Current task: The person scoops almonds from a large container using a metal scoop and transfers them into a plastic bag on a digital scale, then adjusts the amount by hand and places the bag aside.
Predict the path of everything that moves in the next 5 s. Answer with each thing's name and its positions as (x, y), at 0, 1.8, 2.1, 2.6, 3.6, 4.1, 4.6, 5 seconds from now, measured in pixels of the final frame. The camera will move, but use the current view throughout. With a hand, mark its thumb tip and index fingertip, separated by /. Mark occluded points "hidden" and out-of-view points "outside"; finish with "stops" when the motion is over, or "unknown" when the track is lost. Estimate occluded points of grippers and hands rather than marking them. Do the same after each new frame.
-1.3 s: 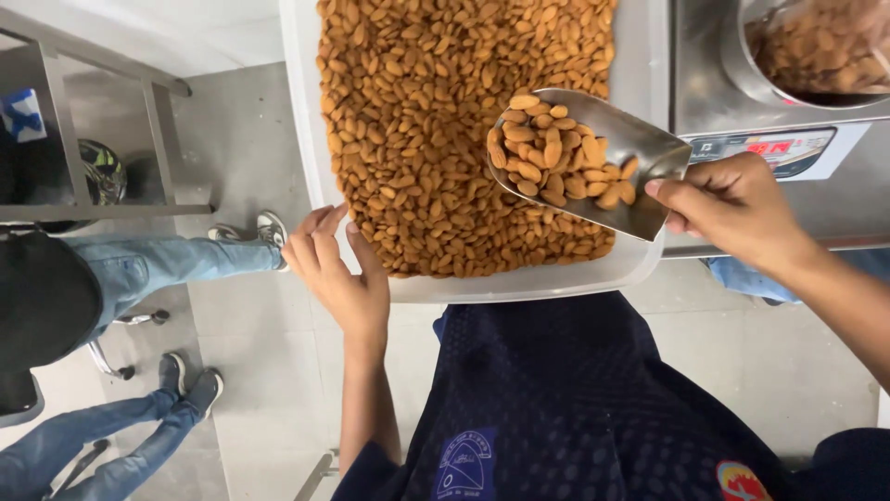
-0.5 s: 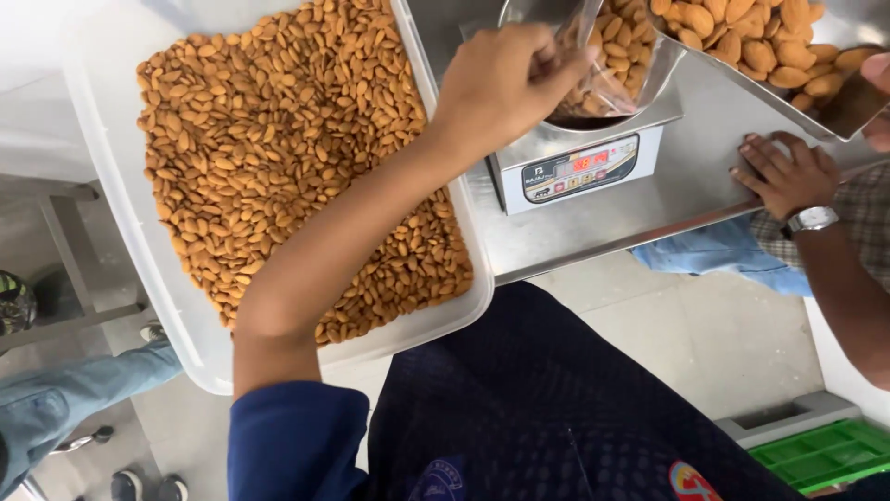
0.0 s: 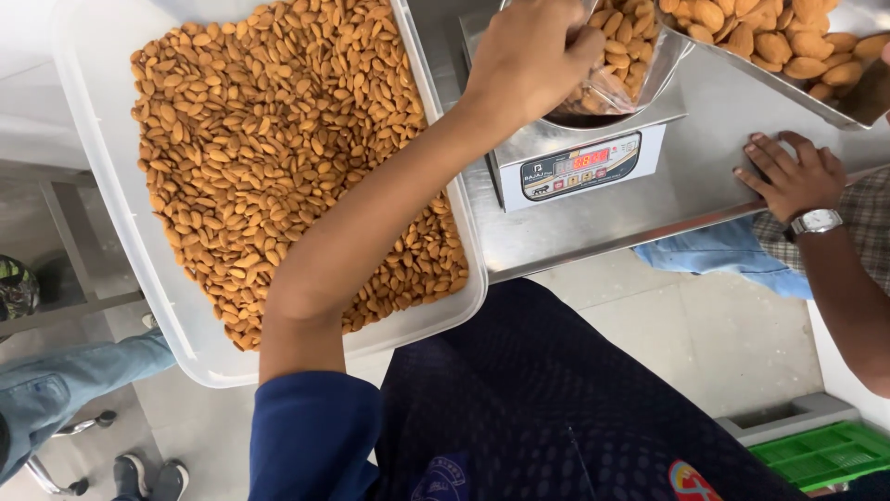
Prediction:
metal scoop: (800, 53) (703, 125) (432, 257) (441, 271) stops
clear plastic bag of almonds: (622, 56) hidden (622, 67) (647, 62) (604, 24) (610, 37) (610, 50) (619, 51)
right hand: (827, 148)/(789, 142) (794, 128)/(750, 126) (461, 252)/(496, 257) outside/(737, 3) (794, 145)/(781, 152) outside (856, 137)/(803, 136) (699, 139)/(686, 129)

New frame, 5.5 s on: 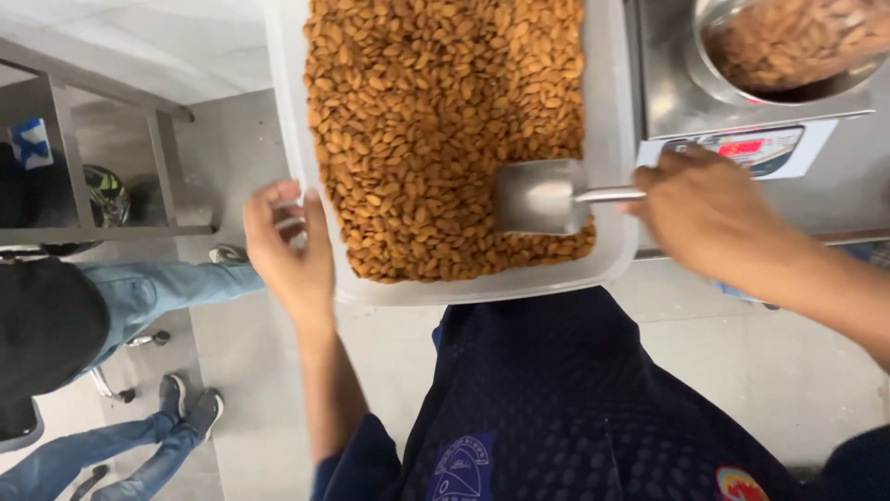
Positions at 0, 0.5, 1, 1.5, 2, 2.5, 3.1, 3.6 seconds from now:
metal scoop: (545, 198) (526, 91) (511, 84) (497, 160) (498, 138) (563, 118) (631, 133) (621, 141)
left hand: (320, 192)/(307, 189) (328, 226)/(302, 215) (331, 224)/(305, 214) (322, 224)/(299, 216) (322, 228)/(299, 218) (339, 214)/(300, 197) (486, 107)/(488, 121) (485, 108)/(489, 114)
right hand: (628, 214)/(657, 203) (556, 106)/(609, 77) (531, 96)/(568, 98) (526, 158)/(560, 168) (539, 155)/(573, 174) (623, 151)/(647, 182) (683, 163)/(708, 195) (675, 170)/(702, 197)

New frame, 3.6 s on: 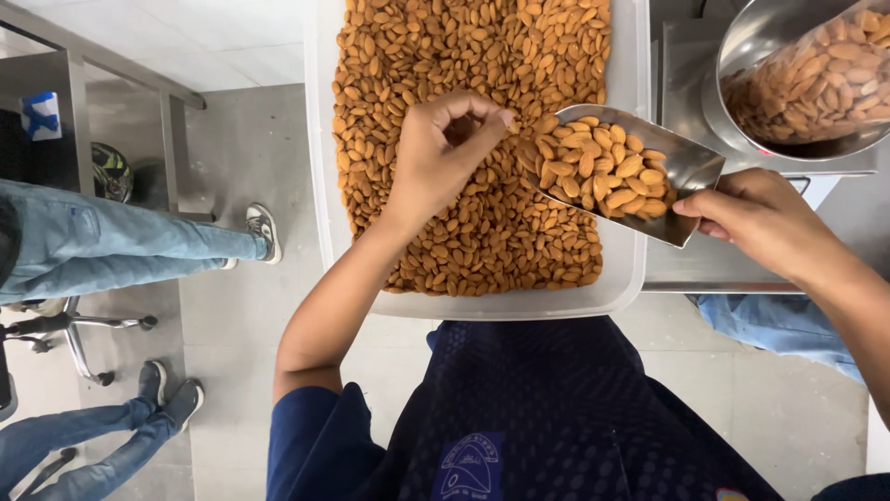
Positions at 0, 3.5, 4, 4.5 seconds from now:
metal scoop: (633, 170) hidden hidden (744, 107)
left hand: (505, 124)/(509, 130) (404, 61)/(407, 45) (401, 56)/(404, 42) (330, 112)/(327, 98)

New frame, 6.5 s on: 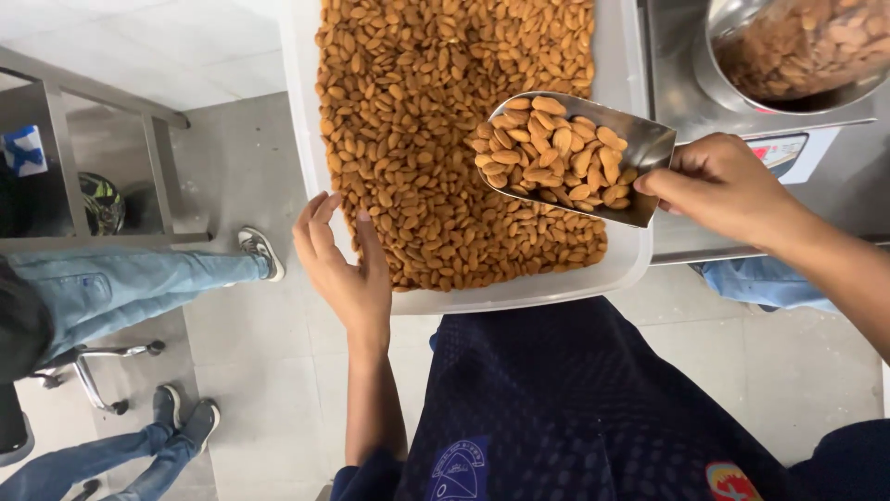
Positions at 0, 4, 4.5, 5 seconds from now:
metal scoop: (581, 159) (550, 197) stops
clear plastic bag of almonds: (807, 49) (784, 60) (794, 67) (771, 66)
left hand: (360, 214)/(333, 195) (722, 60)/(720, 17) (791, 2)/outside (751, 2)/outside
right hand: (645, 183)/(658, 206) (844, 8)/(860, 2) (808, 56)/(847, 18) outside

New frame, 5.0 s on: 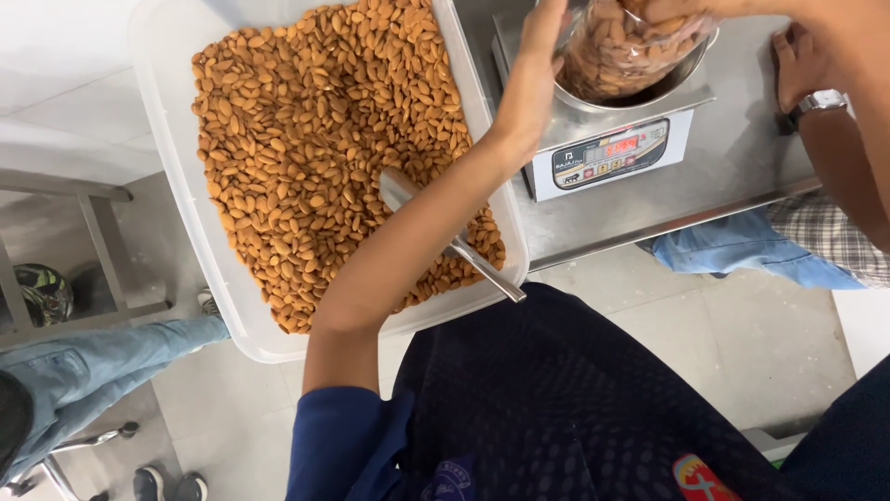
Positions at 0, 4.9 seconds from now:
clear plastic bag of almonds: (629, 49) (615, 28)
left hand: (545, 12)/outside (177, 157)/(206, 148)

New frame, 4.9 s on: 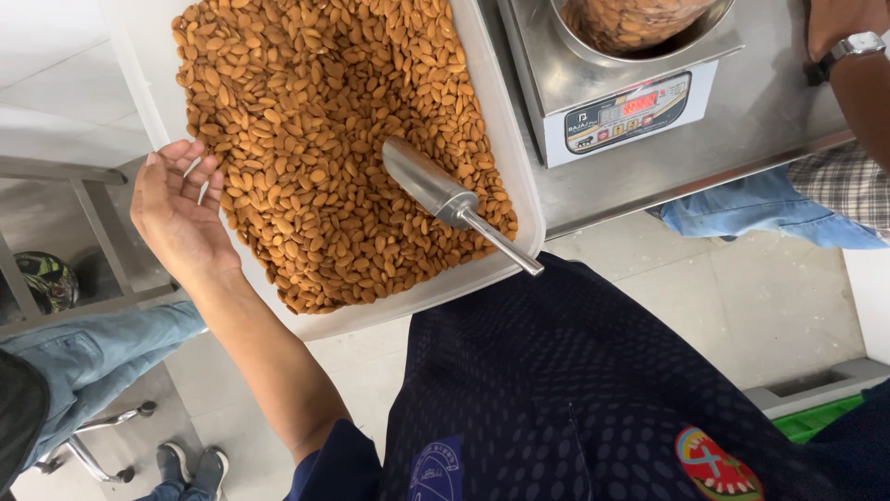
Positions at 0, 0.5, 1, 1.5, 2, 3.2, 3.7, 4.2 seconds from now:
left hand: (148, 160)/(180, 147) (145, 165)/(177, 153) (138, 175)/(169, 160) (165, 181)/(193, 169) (306, 144)/(294, 127) unknown

